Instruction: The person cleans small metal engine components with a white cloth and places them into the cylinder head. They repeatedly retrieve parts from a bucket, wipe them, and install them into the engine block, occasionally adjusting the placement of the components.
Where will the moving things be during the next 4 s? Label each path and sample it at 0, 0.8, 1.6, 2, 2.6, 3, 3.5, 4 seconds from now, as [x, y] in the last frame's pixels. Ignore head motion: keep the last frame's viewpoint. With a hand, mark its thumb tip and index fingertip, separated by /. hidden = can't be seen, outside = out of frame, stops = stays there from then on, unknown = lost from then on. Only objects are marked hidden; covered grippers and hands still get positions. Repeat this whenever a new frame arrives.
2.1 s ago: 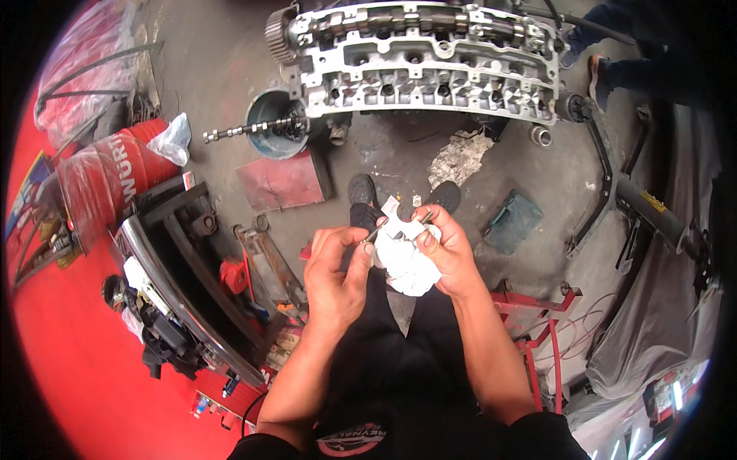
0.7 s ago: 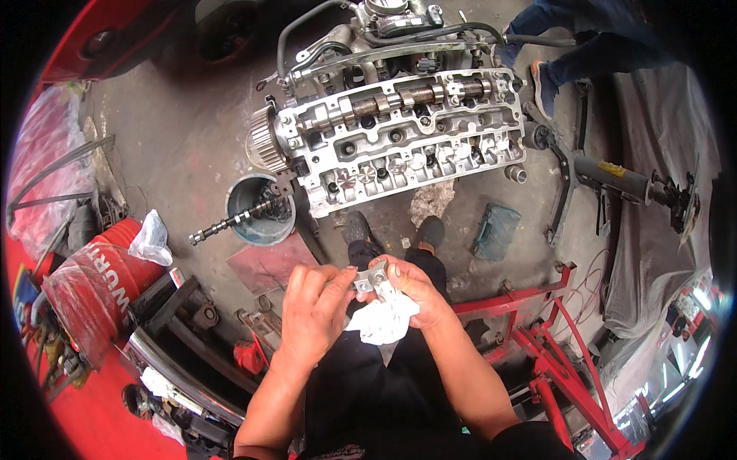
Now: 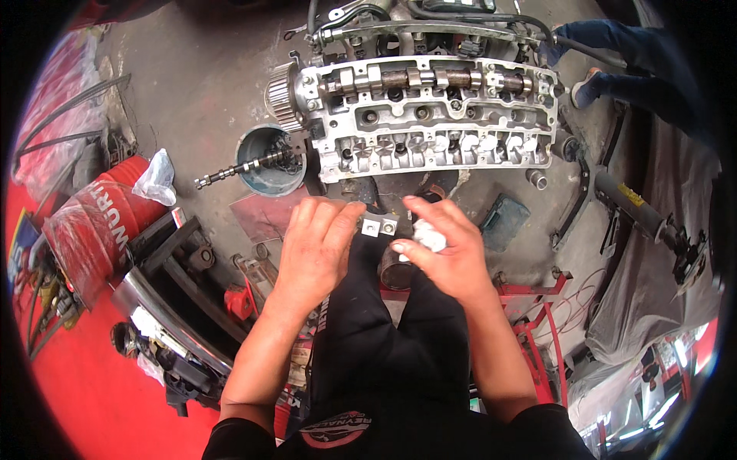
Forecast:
white cloth: [427, 238] [467, 196] [482, 201] [457, 221] [441, 242] [471, 239] [477, 227] [506, 136]
silver camshaft bearing cap with bolts: [379, 225] [440, 176] [459, 175] [462, 170] [466, 175] [469, 191] [460, 201] [412, 89]
left hand: [347, 233]/[358, 206] [441, 193]/[423, 177] [431, 221]/[423, 182] [453, 221]/[446, 213] [445, 255]/[436, 235] [474, 268]/[471, 238] [453, 213]/[451, 195] [417, 96]/[400, 95]
right hand: [401, 245]/[411, 203] [441, 199]/[447, 169] [468, 189]/[462, 169] [462, 187]/[467, 168] [467, 190]/[475, 169] [472, 206]/[474, 186] [469, 207]/[470, 179] [501, 123]/[510, 113]

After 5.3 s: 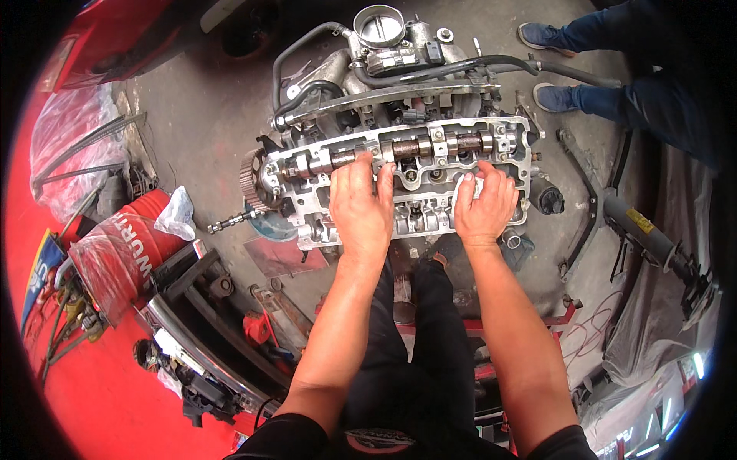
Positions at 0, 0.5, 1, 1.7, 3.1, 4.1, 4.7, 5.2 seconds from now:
silver camshaft bearing cap with bolts: [374, 156] [379, 161] [353, 165] [363, 160] [359, 151] [365, 154] [381, 154] [373, 143]
left hand: [387, 171]/[368, 157] [383, 186]/[371, 155] [364, 189]/[347, 158] [368, 183]/[356, 151] [358, 146]/[353, 144] [362, 170]/[359, 152] [386, 175]/[377, 182] [380, 168]/[371, 173]
right hand: [470, 176]/[480, 162] [472, 175]/[483, 161] [471, 176]/[482, 162] [466, 179]/[477, 164] [464, 179]/[470, 171] [467, 182]/[473, 175] [474, 182]/[478, 176] [465, 177]/[467, 171]

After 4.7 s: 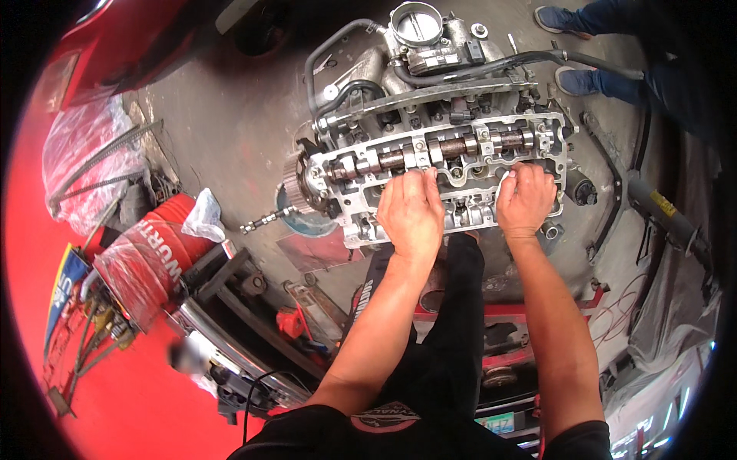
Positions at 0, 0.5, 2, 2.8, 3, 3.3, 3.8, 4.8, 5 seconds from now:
white cloth: [507, 179] [500, 178] [499, 179] [494, 260] [433, 275] [394, 279] [401, 259] [413, 223] [412, 221]
silver camshaft bearing cap with bolts: [420, 151] [421, 155] [425, 152] [393, 163] stops
thin black curved engine part: hidden hidden hidden hidden hidden hidden hidden [313, 213] [295, 189]
left hand: [430, 173]/[422, 181] [423, 167]/[415, 172] [421, 159]/[407, 169] [473, 308]/[466, 272] [447, 318]/[447, 292] [407, 301]/[399, 278] [415, 239]/[418, 231] [419, 229]/[427, 230] [420, 230]/[427, 231]
right hand: [511, 175]/[514, 169] [502, 171]/[504, 165] [500, 173]/[503, 166] [506, 238]/[507, 226] [431, 278]/[433, 277] [395, 267]/[402, 274] [320, 222]/[327, 214] [312, 220]/[320, 210] [301, 196]/[299, 183]

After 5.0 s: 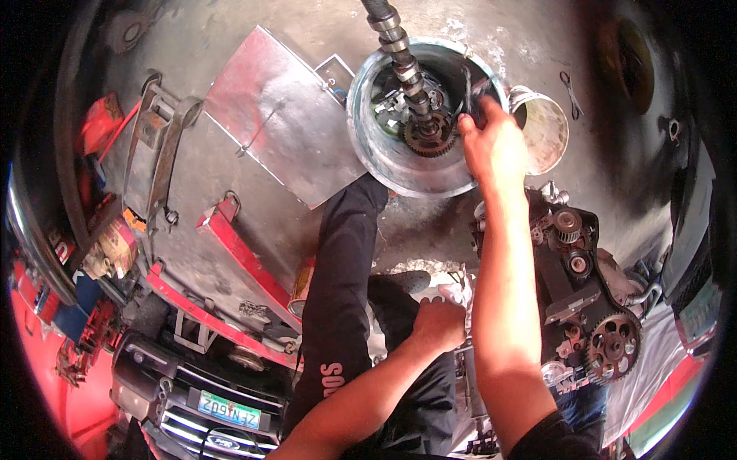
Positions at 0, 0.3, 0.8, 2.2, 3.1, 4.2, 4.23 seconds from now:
white cloth: [449, 292] [446, 295] [439, 301] [464, 292] [452, 330] [520, 439] [522, 443]
silver camshaft bearing cap with bolts: hidden hidden hidden [404, 152] hidden [509, 441] [507, 441]
left hand: [461, 322]/[453, 319] [470, 314]/[466, 302] [454, 322]/[455, 316] [467, 296]/[455, 295] [434, 366]/[448, 334] [518, 446]/[534, 428] [521, 450]/[539, 431]
right hand: [464, 121]/[482, 111] [386, 154]/[392, 136] [387, 126]/[389, 115] [396, 161]/[407, 148] [466, 329]/[500, 306] [497, 445]/[513, 441] [497, 444]/[512, 441]

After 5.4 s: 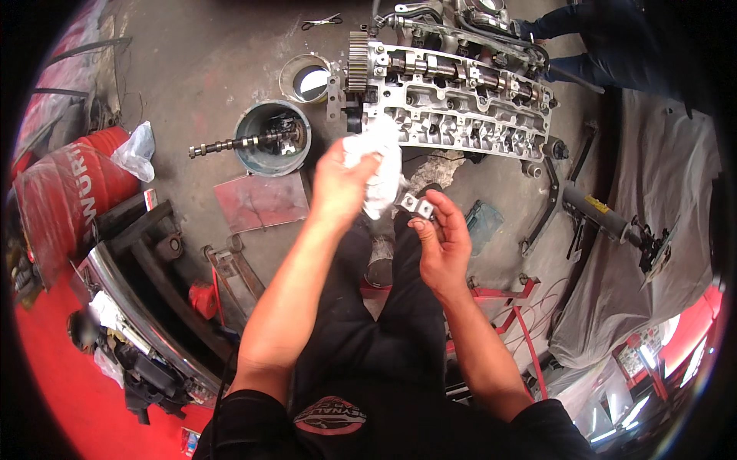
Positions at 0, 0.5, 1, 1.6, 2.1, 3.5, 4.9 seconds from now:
white cloth: [375, 163] [333, 78] [316, 284] [359, 229] [393, 188] [462, 234] [283, 212]
silver camshaft bearing cap with bolts: [417, 206] [431, 201] [426, 202] [414, 207] [428, 223] [464, 209] [351, 235]
left hand: [381, 161]/[384, 147] [305, 95]/[308, 70] [310, 291]/[307, 266] [352, 207]/[351, 216] [396, 187]/[389, 179] [457, 239]/[464, 217] [282, 199]/[270, 186]
right hand: [417, 221]/[426, 195] [427, 215]/[437, 194] [426, 213]/[433, 180] [430, 204]/[424, 185] [446, 199]/[424, 199] [471, 193]/[454, 198] [351, 202]/[324, 221]

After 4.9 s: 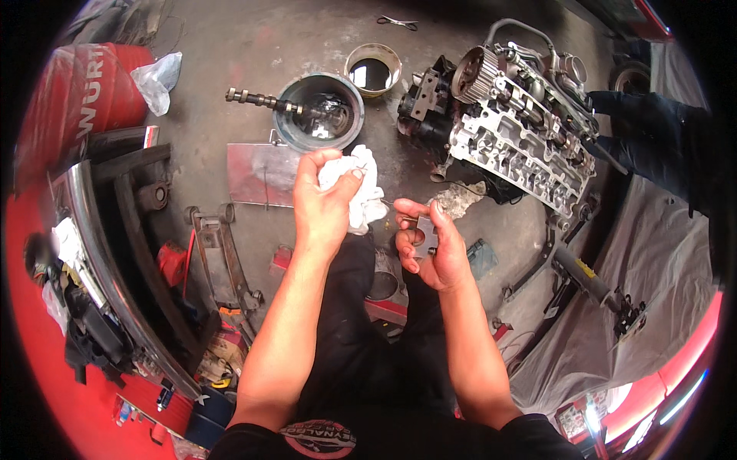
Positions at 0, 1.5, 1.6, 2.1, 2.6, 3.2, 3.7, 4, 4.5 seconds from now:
white cloth: [356, 189] [462, 226] [464, 228] [442, 264] [473, 239] [468, 266] [361, 207] [291, 171] hidden
silver camshaft bearing cap with bolts: [425, 236] [474, 219] [478, 219] [463, 239] [478, 225] [476, 228] [478, 215] [440, 198] [387, 191]
left hand: [362, 174]/[349, 155] [475, 222]/[460, 213] [474, 226]/[458, 215] [454, 247]/[441, 245] [465, 241]/[474, 217] [475, 263]/[490, 234] [358, 205]/[358, 185] [283, 184]/[263, 172] [373, 86]/[374, 77]
right hand: [438, 202]/[396, 213] [481, 183]/[467, 201] [484, 185]/[472, 203] [475, 206]/[462, 229] [477, 191]/[471, 212] [470, 195]/[464, 215] [483, 176]/[465, 197] [439, 164]/[421, 186] [392, 178]/[375, 184]

